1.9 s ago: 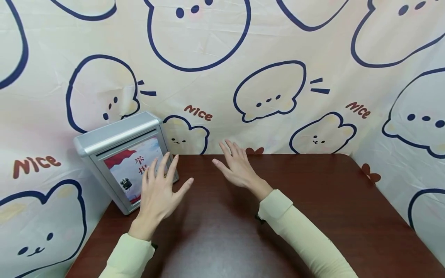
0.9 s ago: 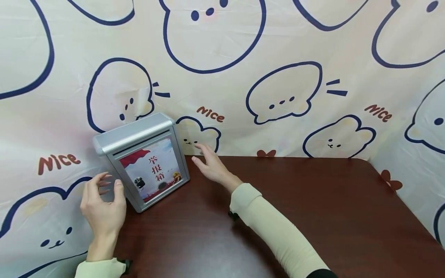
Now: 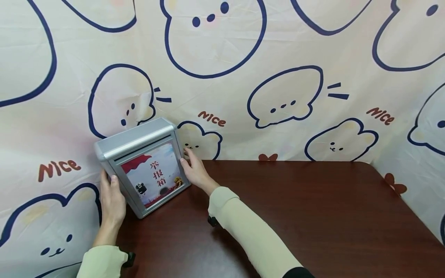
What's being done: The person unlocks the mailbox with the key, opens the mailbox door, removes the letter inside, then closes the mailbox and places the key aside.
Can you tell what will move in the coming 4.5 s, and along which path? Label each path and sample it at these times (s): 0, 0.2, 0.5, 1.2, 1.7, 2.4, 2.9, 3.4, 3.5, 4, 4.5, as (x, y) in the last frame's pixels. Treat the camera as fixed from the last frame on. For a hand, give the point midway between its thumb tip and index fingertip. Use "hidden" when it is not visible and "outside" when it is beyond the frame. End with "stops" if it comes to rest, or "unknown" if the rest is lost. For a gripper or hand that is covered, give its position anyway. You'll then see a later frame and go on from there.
silver metal mailbox: (146, 168) (146, 168) (145, 168) (146, 165) (160, 157) (184, 149) (207, 145) (236, 146) (242, 146) (259, 153) (265, 156)
left hand: (103, 171) (104, 171) (103, 170) (103, 166) (119, 152) (143, 146) (170, 136) (198, 132) (205, 132) (222, 137) (229, 141)
right hand: (178, 153) (176, 154) (176, 155) (179, 152) (191, 148) (212, 144) (239, 140) (262, 145) (268, 147) (285, 154) (291, 157)

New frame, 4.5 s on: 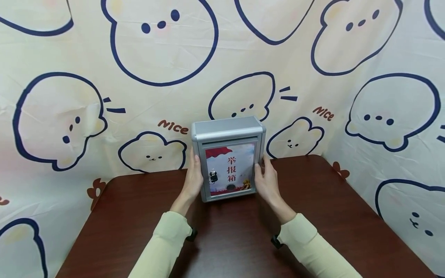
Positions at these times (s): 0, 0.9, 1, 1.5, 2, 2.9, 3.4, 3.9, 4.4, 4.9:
left hand: (192, 148) (195, 154) (195, 154) (195, 155) (196, 158) (193, 133) (198, 132) stops
right hand: (253, 158) (256, 164) (256, 164) (256, 163) (258, 165) (214, 183) (208, 186) stops

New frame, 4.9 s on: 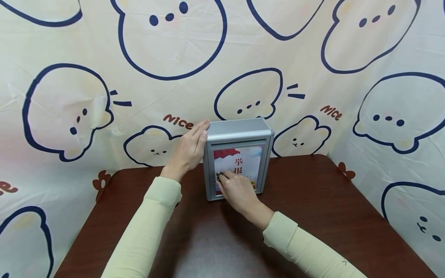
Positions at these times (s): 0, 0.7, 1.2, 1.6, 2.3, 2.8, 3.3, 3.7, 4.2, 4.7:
right hand: (213, 181) (214, 182) (214, 181) (213, 180) (215, 185) (215, 185) (215, 186) (216, 187) (219, 191) (221, 195)

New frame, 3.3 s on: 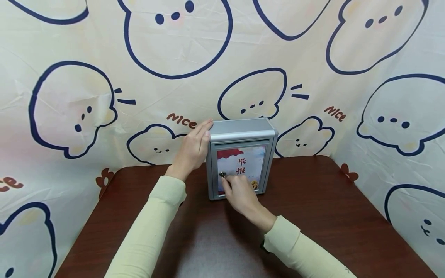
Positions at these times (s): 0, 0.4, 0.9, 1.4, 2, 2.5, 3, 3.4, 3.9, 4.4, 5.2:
small black-headed key: (223, 175) (224, 177) (225, 180) (227, 183) (229, 187) (233, 191) (236, 194) (240, 197) (245, 200) (251, 202) (262, 206)
right hand: (218, 185) (219, 187) (222, 191) (224, 195) (228, 198) (231, 201) (234, 204) (239, 207) (242, 207) (248, 210) (260, 212)

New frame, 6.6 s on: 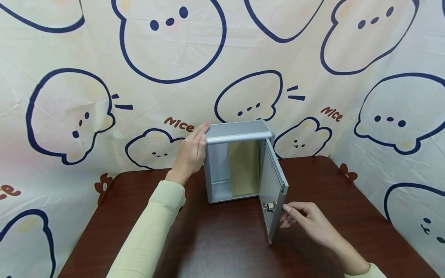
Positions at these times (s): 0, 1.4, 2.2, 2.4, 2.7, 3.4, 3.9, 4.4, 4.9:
right hand: (278, 211) (289, 205) (288, 206) (287, 207) (286, 208) (285, 208) (292, 200) (289, 203) (281, 204)

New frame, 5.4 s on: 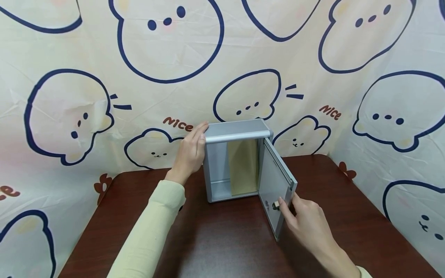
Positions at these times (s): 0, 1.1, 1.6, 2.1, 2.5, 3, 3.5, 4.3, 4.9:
left hand: (202, 129) (202, 129) (205, 128) (217, 148) (230, 161) (226, 161) (227, 163) (227, 164) (223, 165)

